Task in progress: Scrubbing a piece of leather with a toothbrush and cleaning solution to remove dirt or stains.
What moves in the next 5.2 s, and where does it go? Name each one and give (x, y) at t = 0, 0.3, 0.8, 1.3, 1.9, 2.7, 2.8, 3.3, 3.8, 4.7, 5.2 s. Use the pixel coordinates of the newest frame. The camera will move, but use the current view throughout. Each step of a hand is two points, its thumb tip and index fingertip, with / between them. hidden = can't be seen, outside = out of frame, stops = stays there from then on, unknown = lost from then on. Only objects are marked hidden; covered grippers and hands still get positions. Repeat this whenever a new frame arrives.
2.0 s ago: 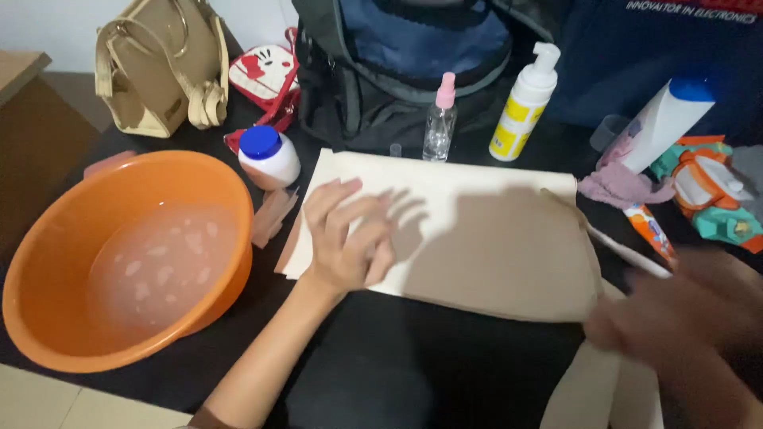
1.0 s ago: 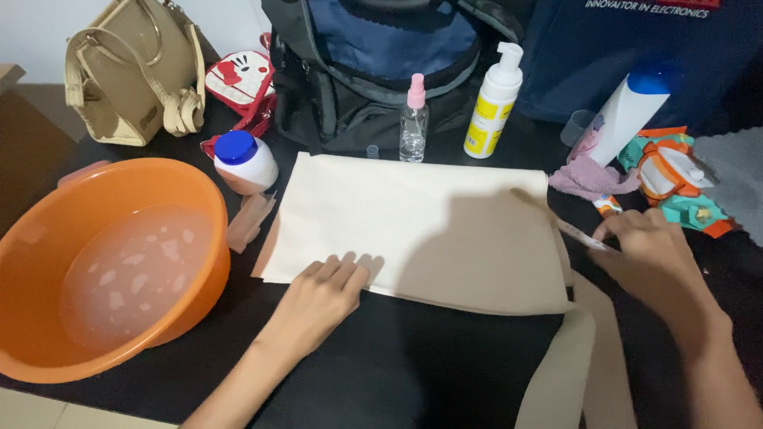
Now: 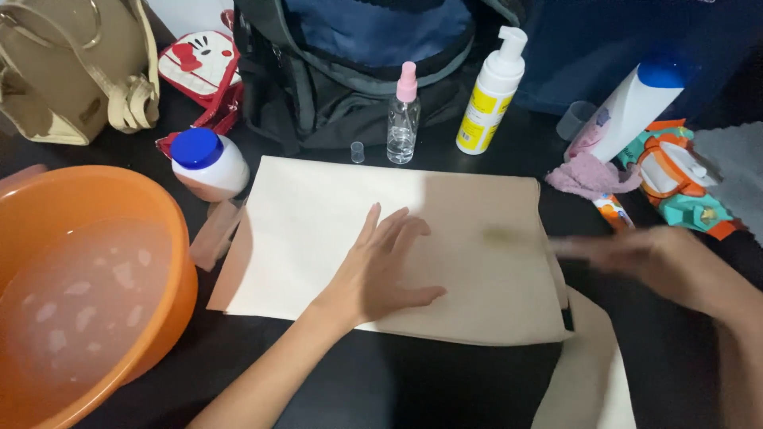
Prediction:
white and beige toothbrush: (563, 247) (566, 247) (562, 252) (559, 224) (589, 212) (568, 264) (573, 232) (561, 208) (544, 222) (562, 213) (576, 228)
left hand: (441, 292)/(427, 238) (438, 284)/(421, 240) (433, 281)/(419, 241) (415, 267)/(419, 239) (419, 256)/(413, 244) (418, 255)/(417, 239) (417, 256)/(416, 239) (414, 256)/(417, 235) stops
right hand: (603, 246)/(560, 248) (609, 267)/(579, 251) (597, 273)/(570, 259) (599, 254)/(574, 224) (614, 235)/(609, 224) (598, 273)/(589, 269) (597, 248)/(589, 239) (589, 231)/(581, 212) (568, 241)/(563, 227) (588, 230)/(583, 223) (607, 248)/(600, 246)

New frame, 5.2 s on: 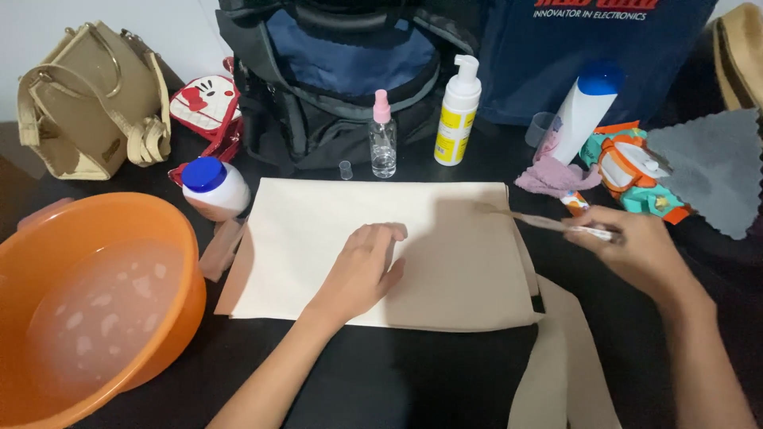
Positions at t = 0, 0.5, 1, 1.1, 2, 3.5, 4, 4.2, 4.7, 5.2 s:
white and beige toothbrush: (544, 223) (530, 216) (554, 219) (548, 239) (530, 249) (576, 297) (580, 279) (584, 288) (576, 234) (563, 212)
right hand: (572, 237)/(567, 237) (557, 227)/(550, 221) (585, 239)/(575, 224) (574, 250)/(564, 244) (555, 255)/(543, 248) (617, 298)/(598, 292) (625, 265)/(611, 256) (651, 270)/(615, 266) (608, 249)/(597, 237) (587, 236)/(582, 218)

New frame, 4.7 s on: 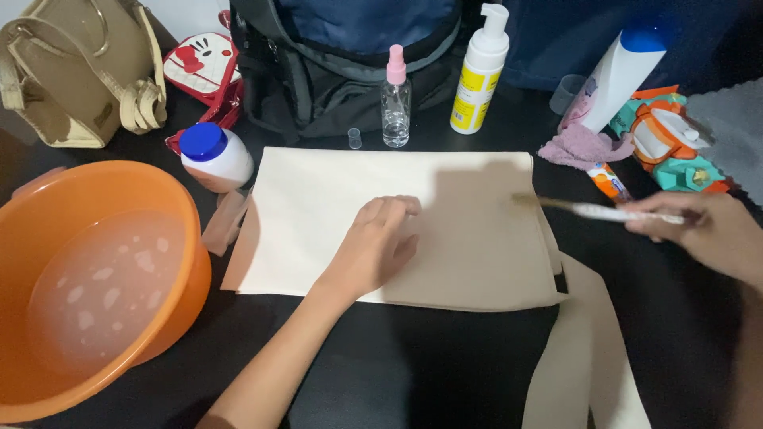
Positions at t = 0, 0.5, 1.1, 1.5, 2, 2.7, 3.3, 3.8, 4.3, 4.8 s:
white and beige toothbrush: (598, 212) (587, 188) (571, 203) (584, 189) (560, 213) (564, 280) (553, 237) (583, 286) (606, 257) (582, 239)
right hand: (633, 229)/(622, 215) (613, 215)/(608, 195) (599, 223)/(592, 213) (611, 213)/(607, 195) (584, 227)/(577, 225) (598, 280)/(584, 280) (582, 253)/(569, 245) (628, 286)/(607, 277) (635, 263)/(610, 252) (610, 252)/(584, 239)

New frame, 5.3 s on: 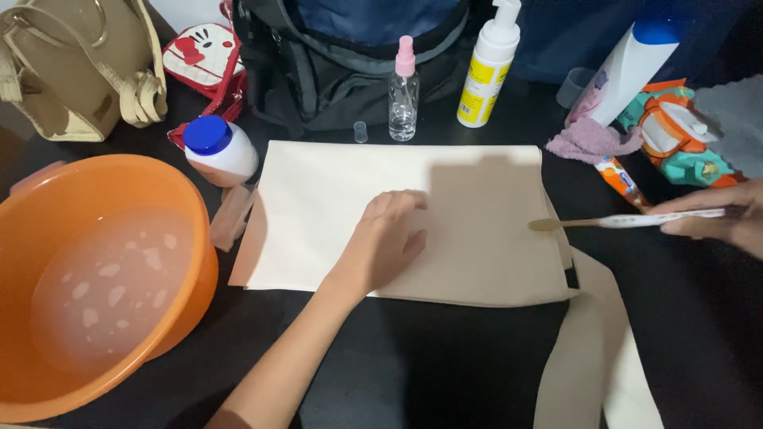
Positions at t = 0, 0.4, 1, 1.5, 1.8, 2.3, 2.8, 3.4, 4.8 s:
white and beige toothbrush: (625, 220) (622, 280) (617, 233) (607, 258) (611, 216) (588, 223) (540, 191) (562, 183) (618, 249)
right hand: (663, 241)/(643, 220) (664, 287)/(640, 270) (657, 240)/(652, 249) (643, 262)/(620, 251) (645, 233)/(628, 215) (617, 235)/(597, 223) (571, 212)/(567, 196) (597, 207)/(592, 186) (667, 253)/(642, 239)

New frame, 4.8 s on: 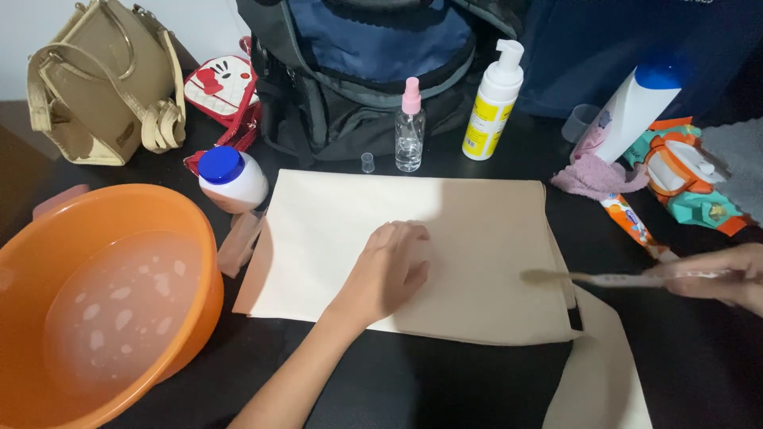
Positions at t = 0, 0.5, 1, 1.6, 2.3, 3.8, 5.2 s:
white and beige toothbrush: (620, 280) (584, 258) (575, 270) (572, 272) (592, 249) (583, 226) (612, 311)
right hand: (670, 287)/(645, 271) (636, 276)/(613, 256) (611, 278)/(592, 265) (608, 284)/(588, 267) (640, 260)/(623, 272) (602, 244)/(609, 250) (639, 329)/(650, 322)

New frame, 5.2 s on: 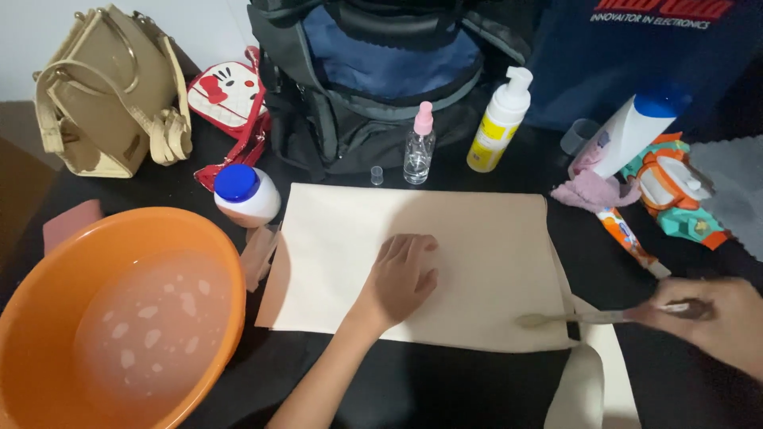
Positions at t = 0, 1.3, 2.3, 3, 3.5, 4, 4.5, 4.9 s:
white and beige toothbrush: (606, 317) (173, 359) (183, 315) (245, 330) (228, 348) (298, 282) (393, 231) (380, 223)
left hand: (432, 272)/(434, 250) (431, 271)/(434, 248) (428, 270)/(432, 247) (428, 271)/(433, 249) (427, 271)/(436, 252) (421, 267)/(429, 247) (399, 234)/(421, 244) (384, 225)/(392, 258)
right hand: (629, 334)/(639, 328) (213, 340)/(202, 334) (258, 341)/(242, 322) (325, 337)/(298, 336) (323, 353)/(299, 347) (355, 297)/(344, 305) (417, 266)/(420, 267) (478, 148)/(554, 71)

